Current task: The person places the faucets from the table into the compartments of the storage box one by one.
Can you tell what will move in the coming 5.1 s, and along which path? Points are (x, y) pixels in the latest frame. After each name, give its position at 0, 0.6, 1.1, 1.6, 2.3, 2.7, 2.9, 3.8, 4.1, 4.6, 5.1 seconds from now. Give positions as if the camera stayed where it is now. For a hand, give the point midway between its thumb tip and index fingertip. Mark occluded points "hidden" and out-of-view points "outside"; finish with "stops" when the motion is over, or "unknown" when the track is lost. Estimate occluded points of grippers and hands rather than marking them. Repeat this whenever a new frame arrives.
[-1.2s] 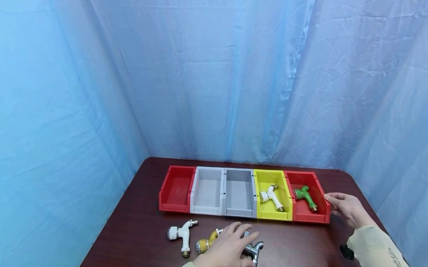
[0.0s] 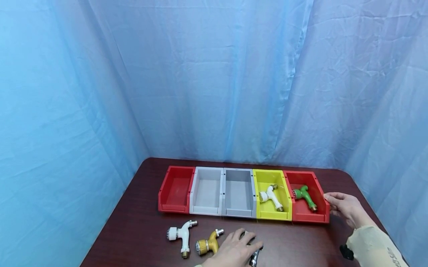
chrome faucet: (255, 254) (255, 256) (255, 255) (255, 255) (254, 255) (253, 254) (253, 253) (247, 239) (242, 224) (238, 210) (238, 203)
left hand: (262, 255) (263, 256) (262, 253) (263, 254) (263, 255) (262, 255) (261, 256) (254, 236) (249, 223) (244, 209) (244, 201)

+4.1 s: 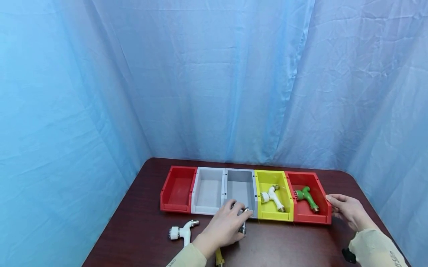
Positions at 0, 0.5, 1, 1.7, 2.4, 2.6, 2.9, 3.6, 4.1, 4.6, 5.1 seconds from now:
chrome faucet: (243, 224) (239, 210) (240, 203) (242, 199) (242, 199) (242, 199) (243, 199) (243, 199) (241, 197) stops
left hand: (250, 223) (246, 209) (245, 201) (247, 198) (248, 198) (248, 197) (249, 197) (250, 200) (249, 200) (245, 203) (241, 211)

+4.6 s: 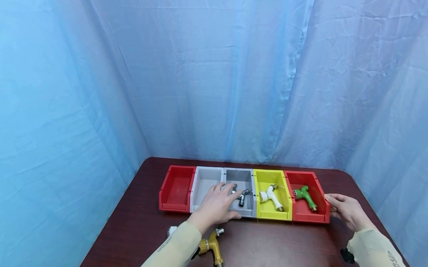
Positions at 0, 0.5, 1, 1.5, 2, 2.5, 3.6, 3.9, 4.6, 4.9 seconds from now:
yellow faucet: (212, 243) (212, 243) (212, 243) (212, 243) (212, 243) (212, 243) (219, 252) stops
left hand: (243, 202) (239, 210) (235, 216) (233, 225) (232, 230) (231, 238) (229, 251) (227, 252) stops

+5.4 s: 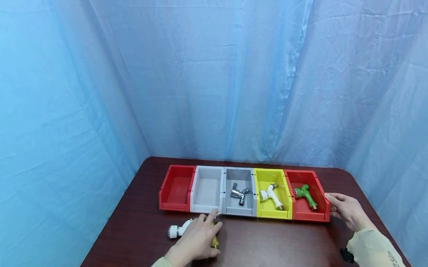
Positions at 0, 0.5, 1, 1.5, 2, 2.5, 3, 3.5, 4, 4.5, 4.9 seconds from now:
yellow faucet: (214, 239) (211, 224) (211, 209) (209, 203) (209, 198) (209, 195) (209, 194) (210, 193) stops
left hand: (222, 238) (219, 225) (220, 212) (216, 204) (215, 199) (215, 196) (215, 195) (216, 194) (216, 195) stops

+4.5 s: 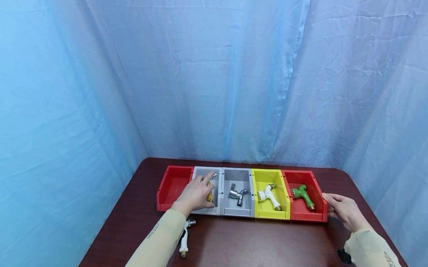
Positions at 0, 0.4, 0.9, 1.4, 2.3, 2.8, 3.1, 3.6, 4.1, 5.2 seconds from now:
left hand: (215, 197) (216, 198) (217, 198) (217, 198) (217, 200) (214, 204) (212, 209) (209, 213) (205, 222) (198, 243)

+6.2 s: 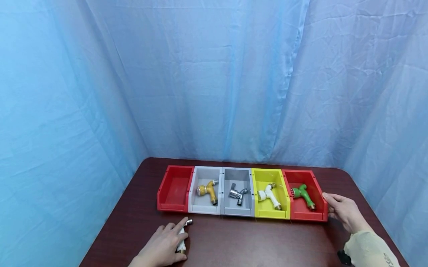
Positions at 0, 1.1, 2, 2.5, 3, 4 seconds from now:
white faucet: (181, 237) (179, 216) (179, 194) (177, 187) stops
left hand: (190, 247) (187, 225) (186, 203) (184, 196) (183, 193) (185, 192)

